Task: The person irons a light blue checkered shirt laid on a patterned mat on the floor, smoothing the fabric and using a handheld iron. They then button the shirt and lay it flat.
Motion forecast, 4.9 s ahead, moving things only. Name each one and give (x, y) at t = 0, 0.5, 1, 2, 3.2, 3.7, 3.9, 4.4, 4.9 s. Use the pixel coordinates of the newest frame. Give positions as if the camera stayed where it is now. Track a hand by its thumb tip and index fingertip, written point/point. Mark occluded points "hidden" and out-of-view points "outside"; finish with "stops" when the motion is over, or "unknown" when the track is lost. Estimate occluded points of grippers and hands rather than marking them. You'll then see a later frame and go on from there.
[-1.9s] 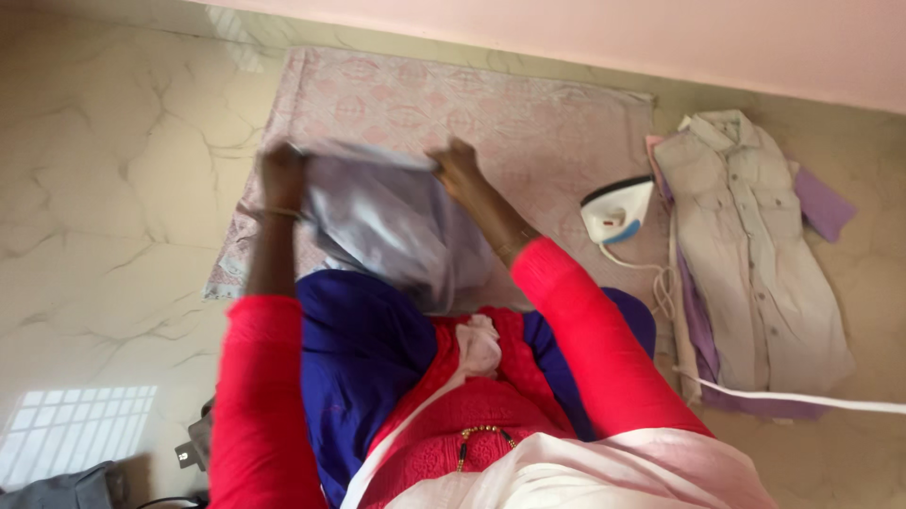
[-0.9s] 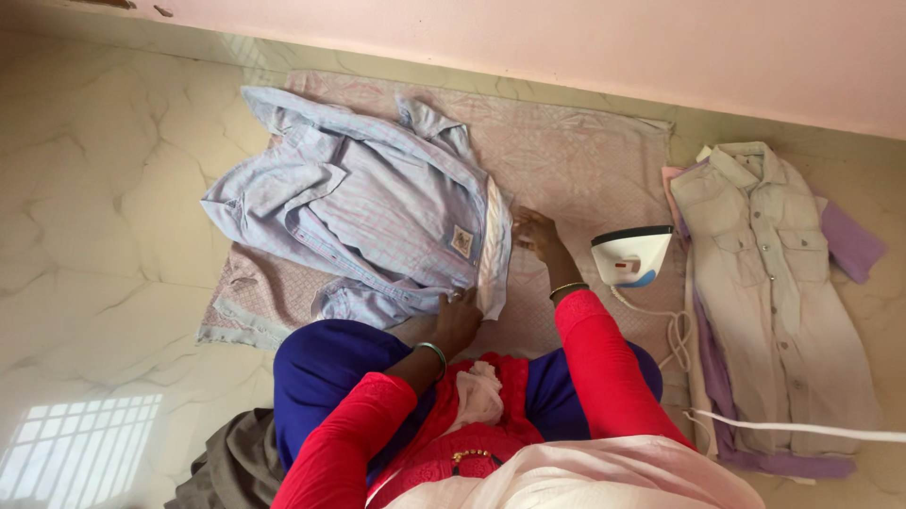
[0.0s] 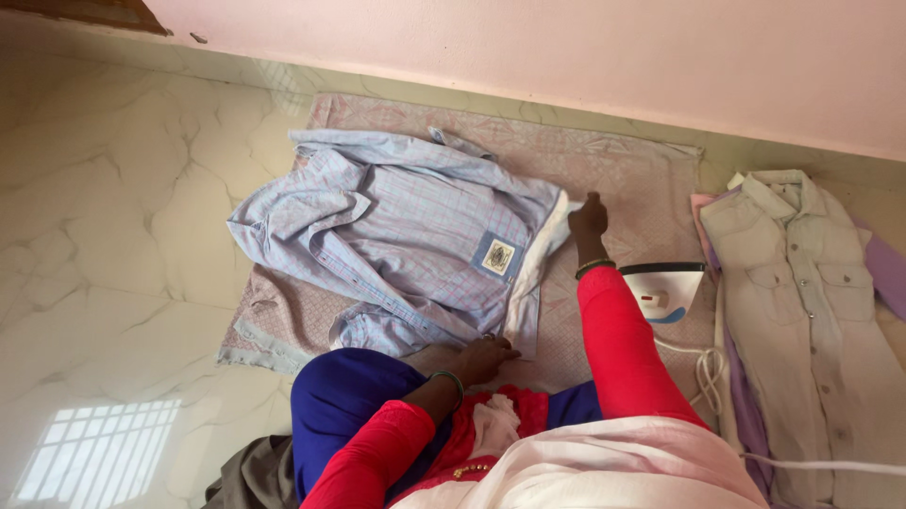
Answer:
light blue checkered shirt: (401, 238) (398, 232) (404, 228) (414, 226) stops
white and blue iron: (661, 291) (661, 291) (661, 291) (661, 291) (661, 291) (681, 289) (667, 277) (572, 317) (558, 310)
left hand: (496, 366)/(517, 355) (495, 339)/(503, 332) (492, 346)/(506, 339) (451, 337)/(460, 290) (513, 336)/(525, 329) (516, 378)/(533, 361) (504, 434)/(524, 416) (506, 415)/(528, 388) (492, 359)/(507, 324)
right hand: (573, 207)/(590, 186) (526, 276)/(549, 254) (541, 298)/(546, 273) (547, 283)/(571, 262) (651, 290)/(703, 294) (644, 285)/(664, 285) (638, 277)/(652, 276) (557, 293)/(579, 268) (547, 282)/(561, 285)

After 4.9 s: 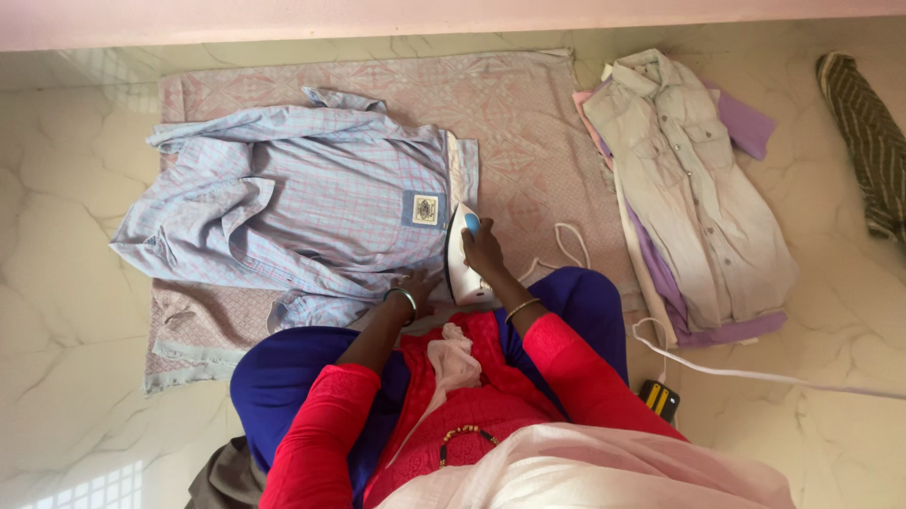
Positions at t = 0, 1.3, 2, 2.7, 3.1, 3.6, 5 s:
white and blue iron: (466, 254) (471, 210) (465, 186) (464, 195) (467, 229) (459, 175) (476, 212)
left hand: (433, 317)/(439, 280) (466, 307)/(476, 288) (456, 333)/(467, 307) (468, 324)/(473, 301) (473, 322)/(474, 303) (465, 332)/(464, 314) (477, 337)/(477, 334)
right hand: (463, 229)/(478, 229) (469, 216)/(478, 178) (463, 191)/(471, 159) (460, 191)/(472, 159) (470, 236)/(477, 201) (462, 178)/(465, 142) (474, 214)/(486, 180)

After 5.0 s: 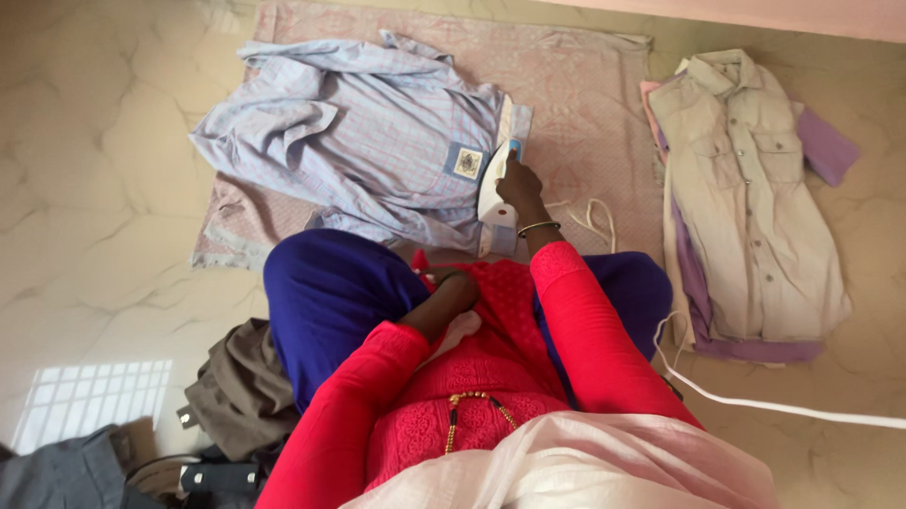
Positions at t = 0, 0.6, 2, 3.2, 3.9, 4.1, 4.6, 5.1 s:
white and blue iron: (500, 181) (499, 178) (500, 182) (514, 114) (505, 193) (504, 208) (508, 168) (509, 206)
left hand: (474, 306)/(475, 304) (417, 203)/(425, 206) (434, 331)/(462, 290) (437, 257)/(450, 240) (445, 264)/(455, 234) (478, 314)/(480, 309) (482, 272)/(478, 244) (477, 279)/(468, 250)
right hand: (498, 183)/(518, 150) (497, 176)/(518, 141) (497, 183)/(518, 148) (517, 112)/(530, 75) (502, 204)/(523, 160) (505, 216)/(524, 173) (514, 179)/(525, 133) (520, 208)/(510, 178)

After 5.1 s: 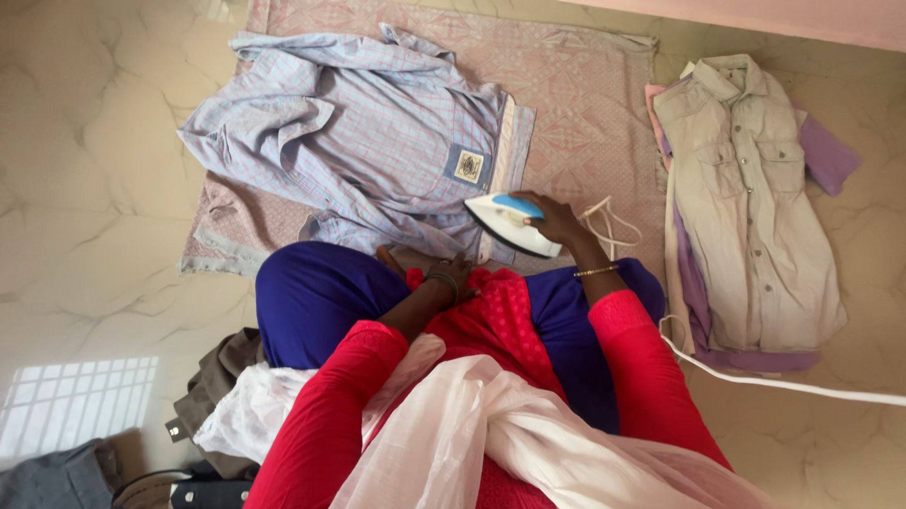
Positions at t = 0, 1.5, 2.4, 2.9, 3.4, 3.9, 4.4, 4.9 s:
white and blue iron: (512, 223) (503, 200) (514, 133) (509, 156) (503, 193) (515, 130) (511, 136) (508, 183)
left hand: (478, 295)/(469, 265) (471, 278)/(464, 257) (476, 280)/(482, 254) (480, 284)/(486, 252) (478, 283)/(478, 251) (478, 286)/(481, 254) (473, 266)/(481, 253) (470, 272)/(476, 254)
right hand: (524, 226)/(515, 196) (504, 197)/(532, 163) (518, 122)/(541, 89) (514, 151)/(532, 111) (511, 209)/(521, 172) (515, 134)/(533, 100) (509, 134)/(533, 104) (507, 188)/(530, 157)

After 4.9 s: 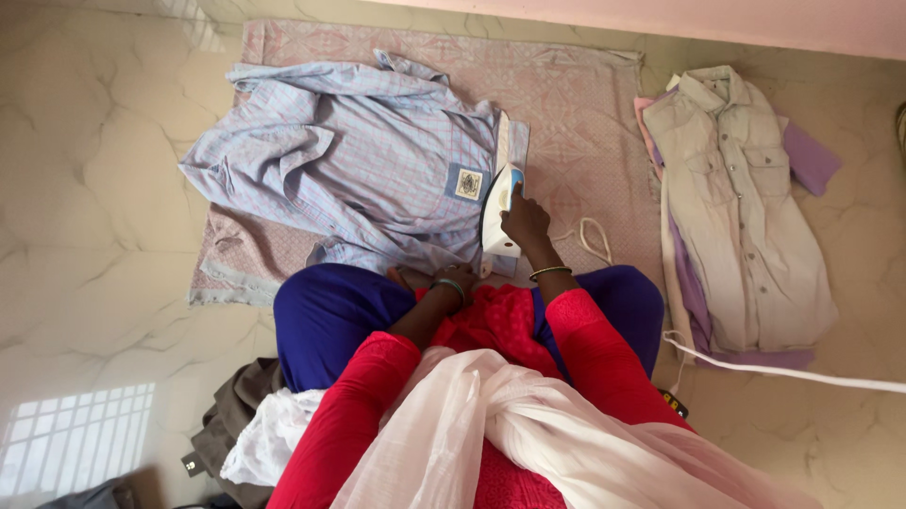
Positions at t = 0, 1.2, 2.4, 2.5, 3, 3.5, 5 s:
white and blue iron: (503, 209) (506, 230) (510, 195) (509, 200) (504, 224) (507, 169) (507, 209)
left hand: (470, 299)/(476, 281) (472, 296)/(471, 279) (476, 291)/(480, 272) (479, 289)/(482, 269) (477, 299)/(482, 275) (479, 297)/(479, 277) (480, 266)/(482, 257)
right hand: (502, 214)/(522, 183) (502, 237)/(524, 205) (509, 201)/(528, 166) (508, 206)/(527, 171) (505, 232)/(521, 197) (505, 176)/(521, 141) (505, 214)/(527, 181)

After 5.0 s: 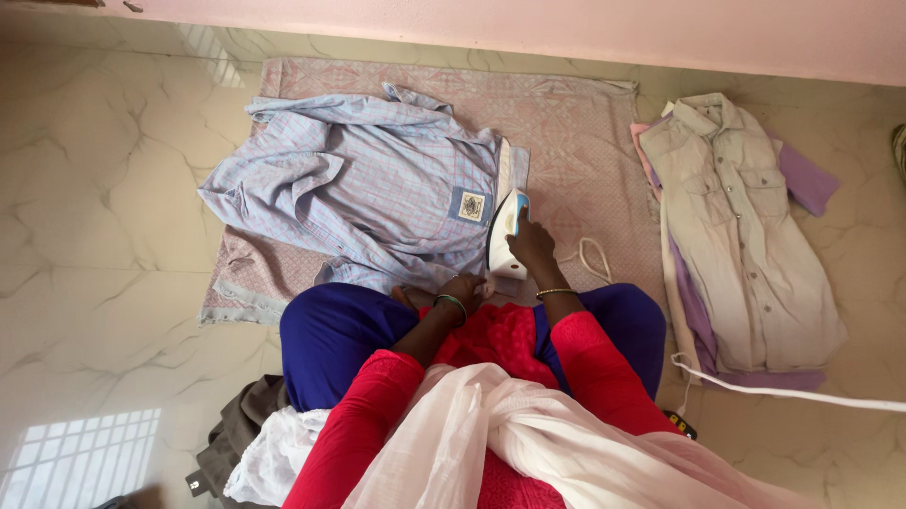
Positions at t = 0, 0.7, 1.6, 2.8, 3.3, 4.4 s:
white and blue iron: (508, 233) (504, 238) (502, 165) (506, 250) (508, 263) (507, 168)
left hand: (482, 289)/(484, 280) (487, 305)/(489, 285) (481, 327)/(482, 297) (476, 295)/(477, 285) (479, 296)/(479, 277) (484, 285)/(488, 278)
right hand: (506, 238)/(527, 206) (502, 246)/(518, 212) (499, 167)/(515, 134) (504, 256)/(523, 222) (503, 286)/(522, 241) (505, 177)/(521, 136)

